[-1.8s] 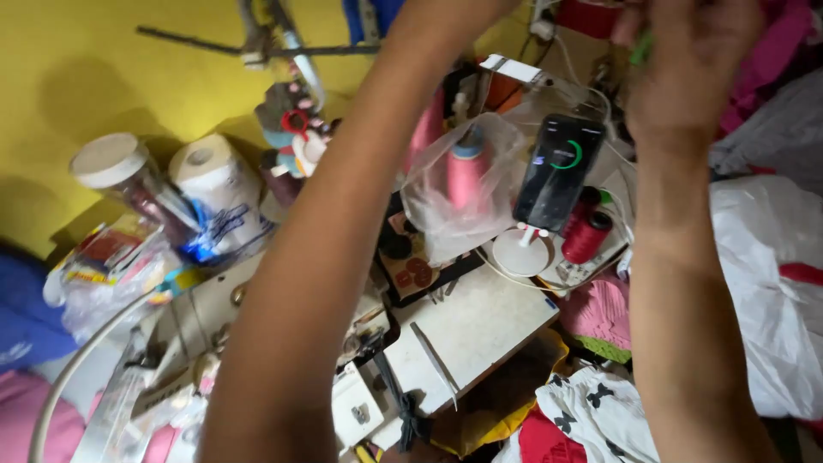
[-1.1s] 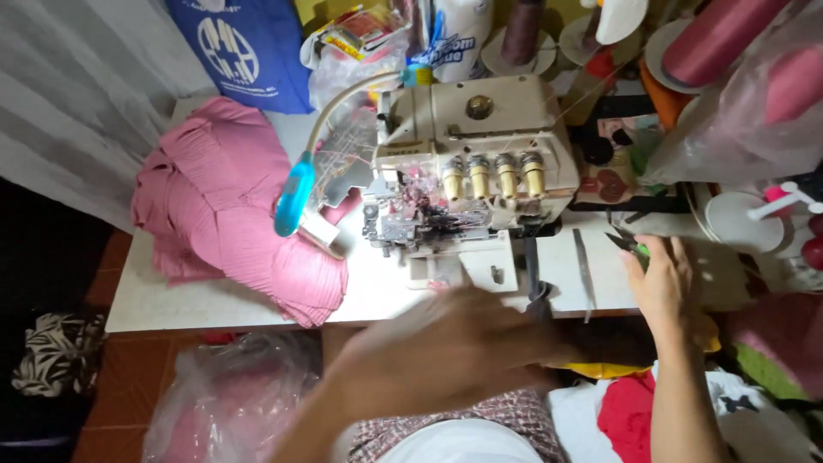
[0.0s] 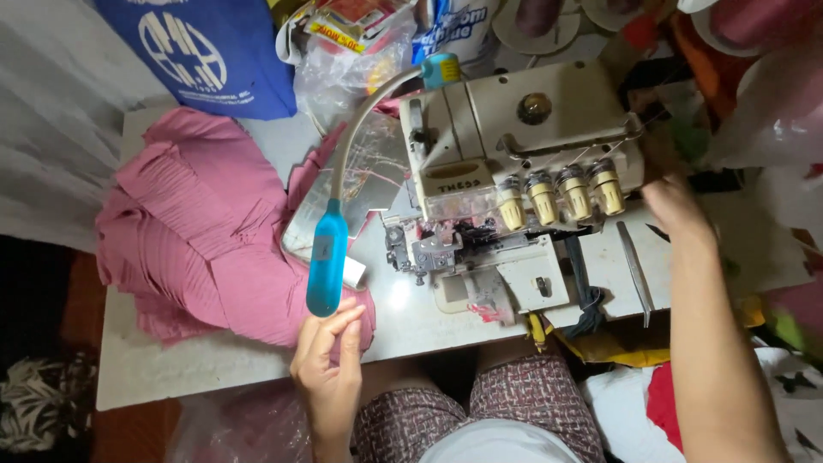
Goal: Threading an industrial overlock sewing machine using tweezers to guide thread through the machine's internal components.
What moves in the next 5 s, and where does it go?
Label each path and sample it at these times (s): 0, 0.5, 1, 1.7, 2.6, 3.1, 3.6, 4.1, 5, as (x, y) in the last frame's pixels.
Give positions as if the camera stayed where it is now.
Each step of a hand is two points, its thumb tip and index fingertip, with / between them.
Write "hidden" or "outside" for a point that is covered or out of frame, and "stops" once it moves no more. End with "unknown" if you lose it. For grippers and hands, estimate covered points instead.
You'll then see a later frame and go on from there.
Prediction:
long metal tweezers: (635, 270) (635, 270) (635, 270) (629, 256) (642, 298) (516, 269) (510, 265) (500, 257) (693, 259)
sewing machine handwheel: (649, 161) (669, 146) (676, 168) hidden hidden hidden hidden hidden (633, 164)
left hand: (355, 322)/(362, 310) (333, 341)/(338, 330) (367, 312)/(362, 313) (383, 302)/(355, 290) (383, 301)/(360, 289) (384, 285)/(380, 275) (399, 243)/(393, 240) (430, 234)/(418, 215) (312, 224)/(317, 223)
right hand: (632, 164)/(625, 166) (628, 133)/(629, 122) (647, 166)/(654, 155) (626, 257)/(629, 258) (608, 299)/(602, 292) (501, 263)/(505, 252) (483, 253)/(488, 254) (467, 243)/(473, 251) (645, 262)/(635, 257)

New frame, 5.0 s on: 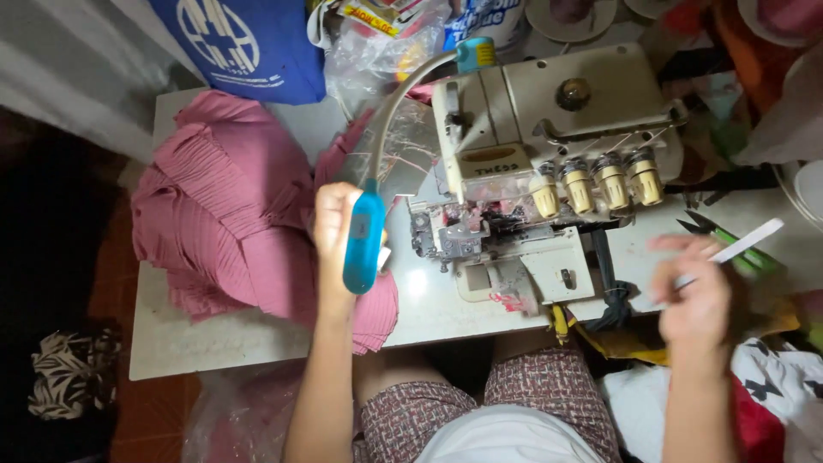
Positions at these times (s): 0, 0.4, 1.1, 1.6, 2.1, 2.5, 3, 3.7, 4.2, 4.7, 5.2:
green thread snips: (733, 244) (733, 244) (733, 244) (733, 244) (733, 244) (733, 244) (733, 244) (733, 244) (733, 244) (716, 242) (492, 330)
long metal tweezers: (727, 253) (722, 253) (713, 254) (443, 273) (409, 373) hidden hidden (454, 399) (597, 315) (706, 252) (621, 293)
strand of pink thread: (401, 197) hidden hidden hidden hidden (429, 402) (354, 385) (434, 341) hidden hidden hidden
left hand: (347, 203)/(351, 203) (330, 226)/(334, 230) unknown
right hand: (677, 255)/(667, 249) (680, 161)/(676, 154) (675, 237)/(656, 231) (414, 276)/(396, 256) (388, 365)/(363, 366) outside/(411, 462) (444, 364)/(420, 353) (423, 397)/(400, 399) (630, 379)/(606, 355) (721, 255)/(728, 259) (475, 337)/(479, 311)

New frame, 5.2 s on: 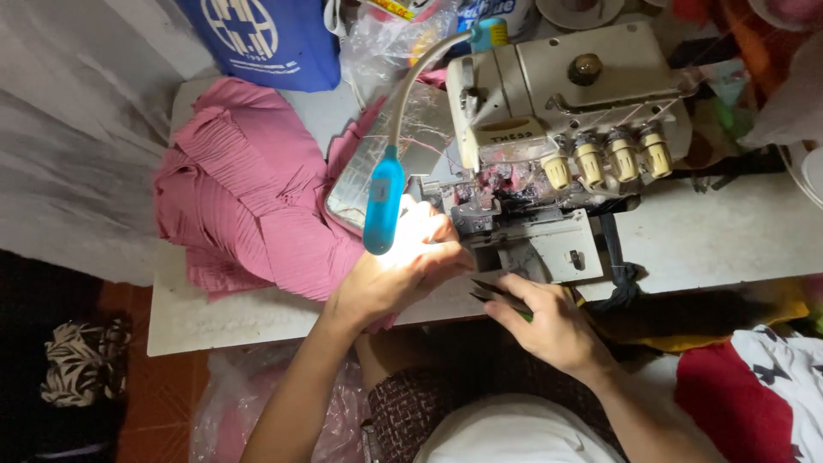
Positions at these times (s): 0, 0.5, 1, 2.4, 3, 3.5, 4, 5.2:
green thread snips: (505, 300) (537, 309) (560, 292) (710, 218) stops
long metal tweezers: (636, 271) (534, 318) (550, 309) (501, 289) (507, 245) (530, 229) (524, 248) (529, 247)
left hand: (466, 263)/(471, 259) (460, 262)/(422, 260) (481, 263)/(459, 254) (437, 261)/(458, 234) (453, 247)/(461, 232) (471, 236)/(475, 227) (455, 239)/(497, 198) (474, 230)/(469, 236)
right hand: (488, 308)/(492, 285) (514, 316)/(524, 324) (540, 314)/(542, 290) (460, 291)/(463, 300) (471, 249)/(466, 246) (518, 217)/(481, 255) (483, 237)/(490, 280) (493, 235)/(473, 250)

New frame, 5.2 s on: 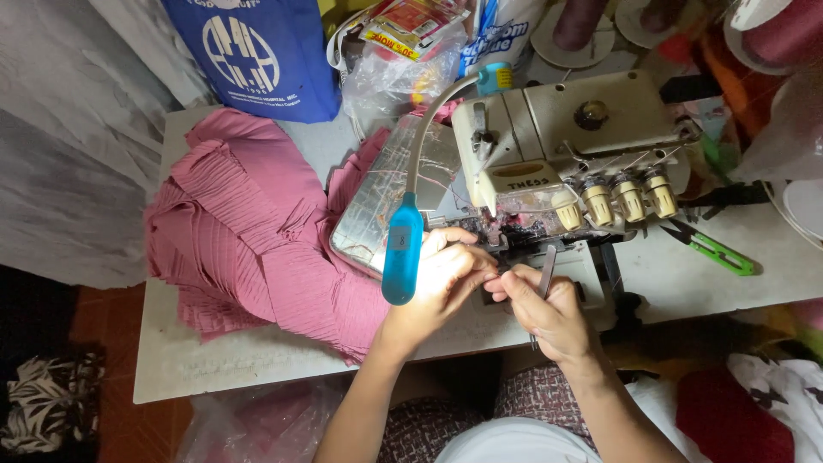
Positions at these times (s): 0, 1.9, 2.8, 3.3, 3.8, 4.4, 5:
long metal tweezers: (544, 286) (749, 251) (551, 259) (540, 256) (529, 259) (514, 262) (518, 258)
left hand: (492, 271)/(486, 277) (426, 222)/(445, 206) (449, 225)/(454, 215) (444, 224)/(454, 212) (433, 220)/(453, 203) (432, 225)/(453, 164) (432, 232)/(456, 169)
right hand: (507, 273)/(486, 288) (783, 190)/(757, 177) (526, 252)/(537, 246) (508, 247)/(518, 242) (499, 244)/(506, 242) (484, 240)/(488, 239) (488, 239)/(490, 238)

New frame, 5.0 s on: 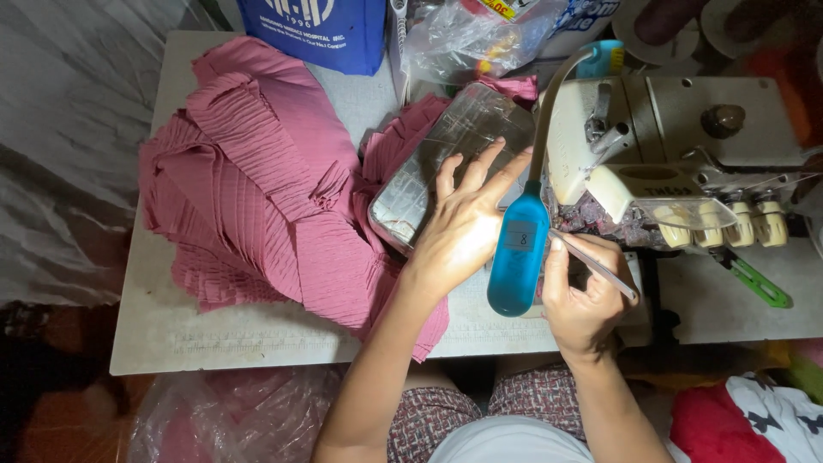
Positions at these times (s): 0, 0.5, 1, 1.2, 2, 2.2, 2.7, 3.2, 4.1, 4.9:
long metal tweezers: (594, 264) (598, 264) (631, 247) (631, 248) (622, 252) (620, 253) (600, 265) (588, 266) stops
left hand: (490, 220)/(539, 153) (494, 219)/(544, 160) (501, 210)/(524, 203) (497, 212)/(530, 195) (508, 219)/(529, 192) (511, 223)/(529, 198) (502, 217)/(529, 177) (491, 220)/(532, 150) (492, 221)/(535, 149) (490, 222)/(536, 159)
right hand: (558, 238)/(564, 237) (561, 237)/(568, 236) (584, 230)/(592, 231) (584, 234)/(593, 232) unknown

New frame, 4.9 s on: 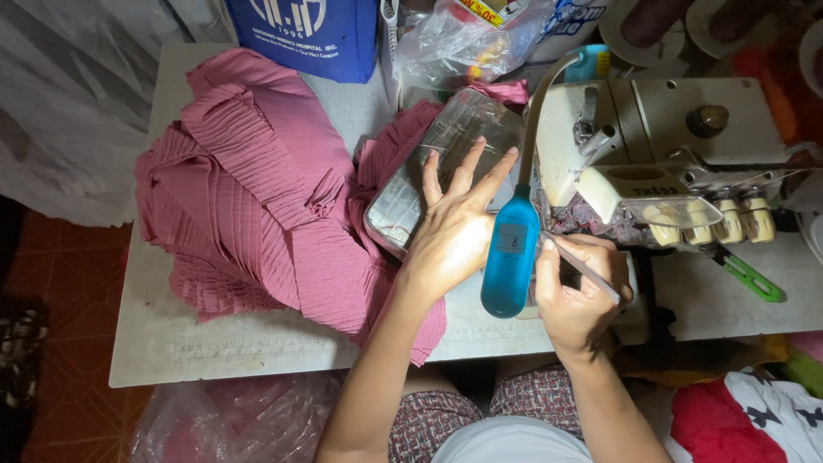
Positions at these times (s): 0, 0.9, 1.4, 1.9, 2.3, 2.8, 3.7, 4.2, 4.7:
left hand: (483, 226)/(525, 163) (486, 228)/(515, 199) (488, 230)/(508, 220) (489, 229)/(506, 225) stops

